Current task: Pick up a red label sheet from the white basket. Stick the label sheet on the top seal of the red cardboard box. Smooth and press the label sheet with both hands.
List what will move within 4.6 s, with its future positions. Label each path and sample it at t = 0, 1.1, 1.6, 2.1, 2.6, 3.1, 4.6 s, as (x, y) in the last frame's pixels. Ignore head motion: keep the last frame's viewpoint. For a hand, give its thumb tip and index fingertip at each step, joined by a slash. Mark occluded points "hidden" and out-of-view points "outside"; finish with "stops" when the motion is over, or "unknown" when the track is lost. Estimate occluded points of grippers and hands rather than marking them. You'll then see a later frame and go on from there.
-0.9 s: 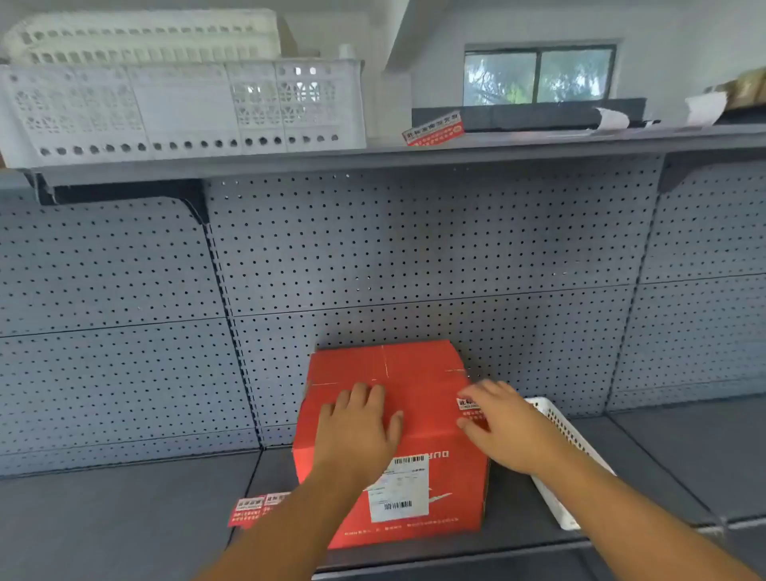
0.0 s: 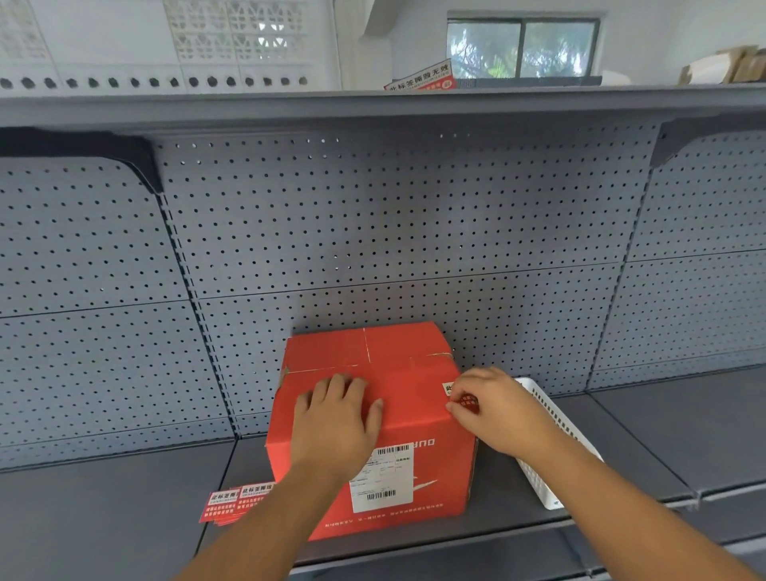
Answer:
red and white label sticker: (460, 394) (479, 387) (494, 397) (516, 367) (437, 336) (400, 340) (370, 357)
left hand: (376, 398)/(365, 386) (376, 401)/(364, 389) (377, 400)/(365, 386) (383, 394)/(365, 381) (419, 330)/(422, 350) (379, 335)/(385, 343) (349, 349)/(343, 365)
right hand: (446, 405)/(451, 403) (500, 384)/(502, 399) (521, 389)/(523, 402) (524, 375)/(528, 390) (436, 346)/(445, 352) (413, 331)/(416, 319) (386, 341)/(396, 353)

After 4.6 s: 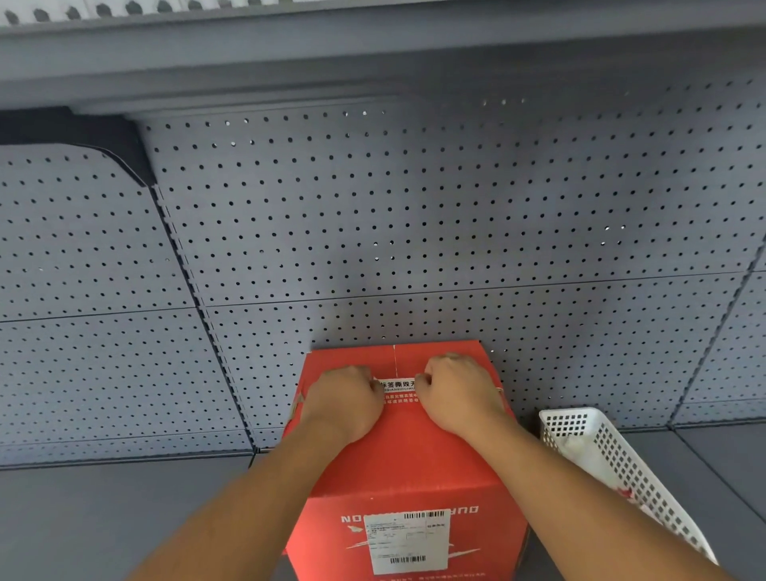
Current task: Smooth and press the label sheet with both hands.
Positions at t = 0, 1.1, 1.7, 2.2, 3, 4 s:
left hand: (373, 378)/(366, 398) (387, 397)/(401, 368) (381, 412)/(377, 376) (395, 428)/(402, 387) (402, 434)/(402, 382) (373, 436)/(374, 421)
right hand: (420, 370)/(432, 384) (402, 406)/(397, 376) (418, 398)/(427, 370) (411, 417)/(402, 399) (410, 413)/(397, 389) (429, 405)/(443, 422)

